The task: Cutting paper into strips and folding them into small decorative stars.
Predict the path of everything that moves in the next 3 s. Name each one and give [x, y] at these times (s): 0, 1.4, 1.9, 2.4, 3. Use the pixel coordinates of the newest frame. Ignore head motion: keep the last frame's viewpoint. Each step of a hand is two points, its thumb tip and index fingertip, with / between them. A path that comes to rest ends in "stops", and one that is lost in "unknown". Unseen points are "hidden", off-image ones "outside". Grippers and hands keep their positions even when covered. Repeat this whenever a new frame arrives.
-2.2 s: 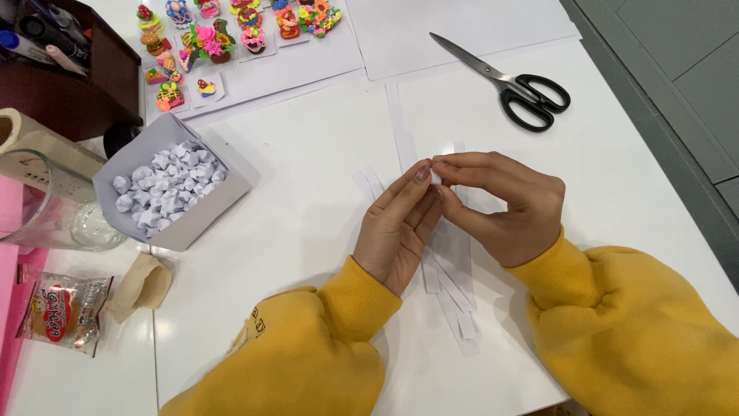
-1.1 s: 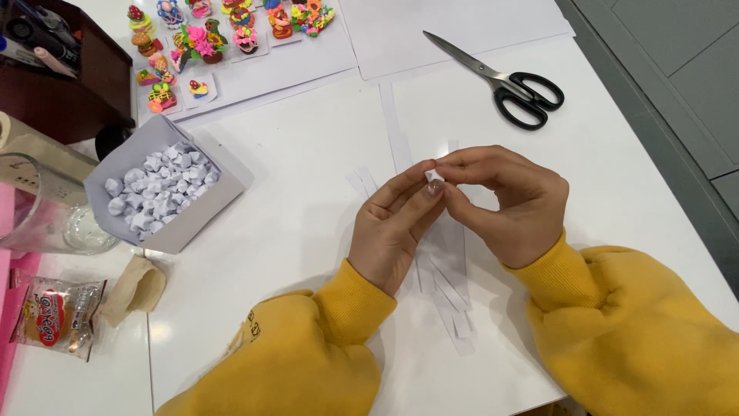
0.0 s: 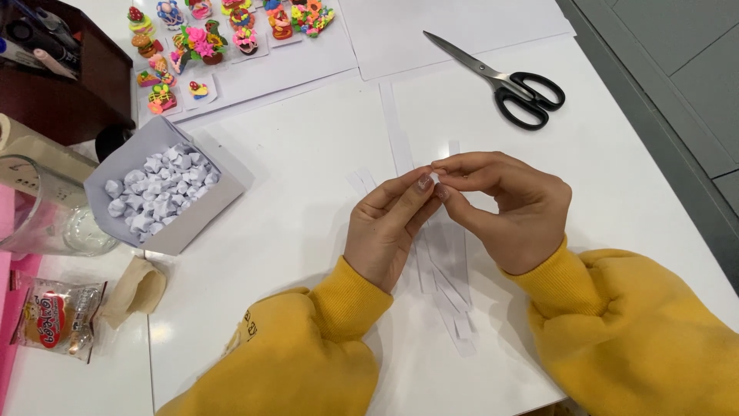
small white paper star: [435, 178] [437, 183] [427, 188] [431, 200] [427, 184]
left hand: [427, 181]/[427, 168] [428, 184]/[429, 172] [422, 189]/[414, 137] [413, 178]/[427, 138] [425, 180]/[429, 166]
right hand: [436, 190]/[442, 183] [439, 198]/[446, 186] [434, 205]/[435, 171] [428, 210]/[429, 185] [429, 197]/[427, 177]

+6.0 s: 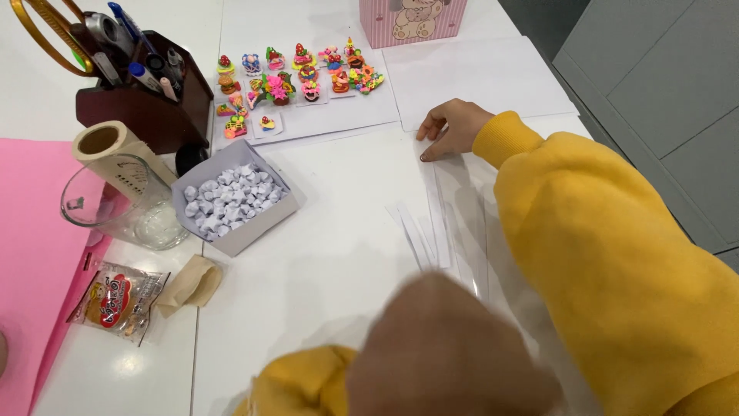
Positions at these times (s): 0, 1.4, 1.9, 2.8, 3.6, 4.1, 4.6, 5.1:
white paper strip: [435, 208] [414, 201] [476, 203] [412, 243] [433, 248] [525, 162] [529, 149] [532, 191]
right hand: [426, 160]/[423, 140] [453, 116]/[454, 111] [491, 122]/[490, 110] [451, 177]/[448, 181] [436, 201]/[435, 201] [444, 186]/[447, 177] [450, 182]/[458, 172] [452, 181]/[458, 170]

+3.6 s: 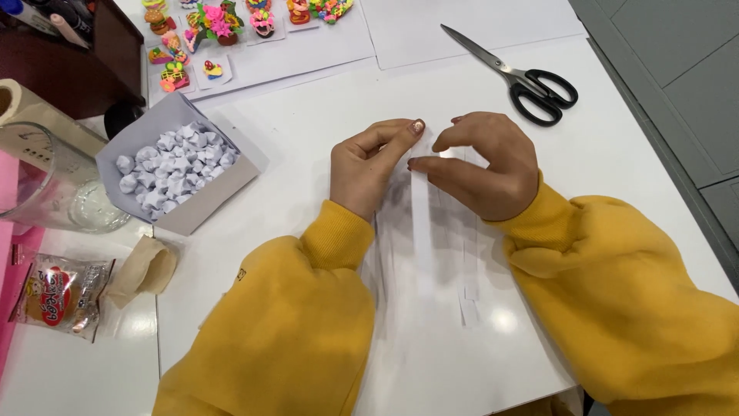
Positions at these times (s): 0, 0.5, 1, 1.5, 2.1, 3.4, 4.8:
white paper strip: [421, 214] [531, 103] [537, 85] [540, 139] [508, 132] [507, 134] [496, 134]
left hand: [424, 127]/[422, 133] [424, 128]/[424, 135] [441, 145]/[434, 137] [430, 128]/[439, 136] [423, 127]/[415, 111] [427, 140]/[433, 96] [428, 140]/[437, 111]
right hand: [422, 160]/[421, 161] [432, 141]/[436, 129] [439, 135]/[449, 122] [442, 134]/[449, 120] [438, 132]/[451, 107] [444, 140]/[448, 119] [442, 132]/[442, 121]

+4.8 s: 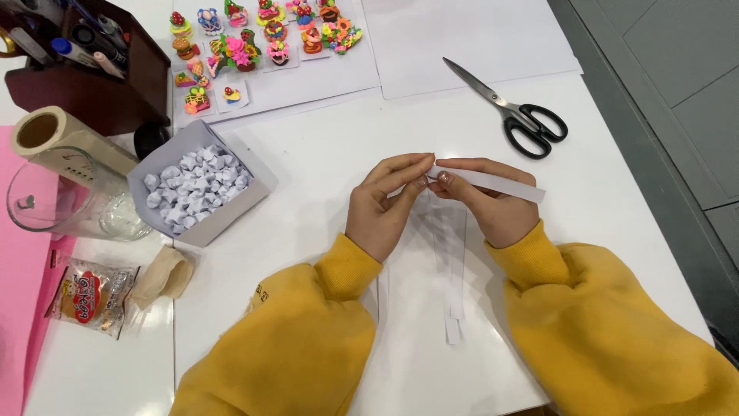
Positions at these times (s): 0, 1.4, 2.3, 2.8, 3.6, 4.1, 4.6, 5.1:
white paper strip: [483, 180] [461, 182] [468, 169] [461, 172] [454, 169] [425, 186] [446, 175] [437, 180]
left hand: [422, 181]/[430, 157] [427, 194]/[428, 164] [431, 189]/[425, 167] [430, 186]/[429, 160] [432, 185]/[427, 166] [424, 180]/[418, 162] [429, 177]/[429, 159] [424, 176]/[419, 168]

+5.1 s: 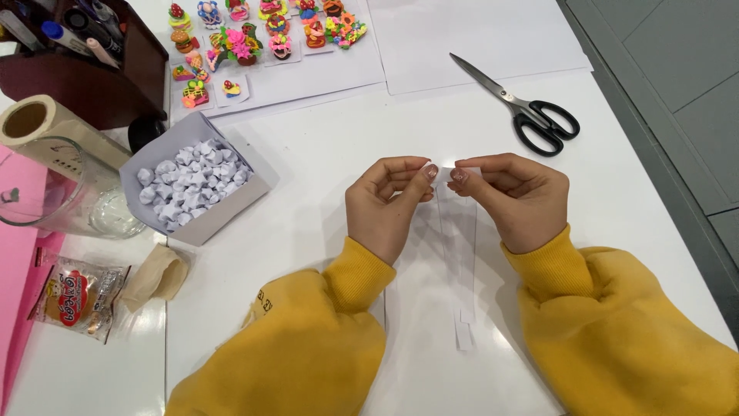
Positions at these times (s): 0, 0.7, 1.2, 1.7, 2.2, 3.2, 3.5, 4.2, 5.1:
left hand: [433, 170]/[428, 162] [443, 176]/[431, 152] [446, 170]/[442, 145] [457, 178]/[455, 157] [453, 182]/[455, 158] [455, 184]/[460, 160] stops
right hand: [454, 176]/[458, 164] [452, 175]/[453, 158] [476, 169]/[465, 149] [466, 187]/[468, 168] [467, 180]/[472, 168] stops

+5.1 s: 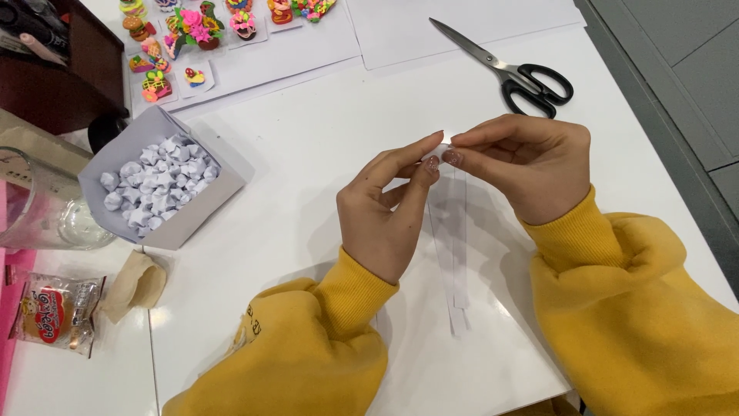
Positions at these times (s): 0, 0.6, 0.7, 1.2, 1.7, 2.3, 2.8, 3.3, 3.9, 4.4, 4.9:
white paper strip: [438, 154] [451, 157] [453, 159] [449, 155] [445, 151] [449, 155] [448, 152] [446, 147] [456, 155] [435, 155] [434, 163]
left hand: [431, 162]/[437, 137] [446, 163]/[451, 137] [448, 164]/[454, 137] [440, 164]/[448, 135] [441, 161]/[443, 131] [442, 166]/[449, 136] [444, 163]/[447, 130] [442, 159]/[443, 123] [447, 159]/[468, 129] [439, 164]/[440, 132] [437, 167]/[439, 142]
right hand: [446, 160]/[455, 144] [470, 160]/[461, 143] [470, 159]/[460, 143] [456, 161]/[460, 145] [466, 148]/[450, 148] [459, 160]/[459, 149] [464, 150]/[452, 149] [468, 146]/[454, 144] [450, 162]/[453, 149] [446, 161]/[441, 149] [439, 170]/[438, 158]

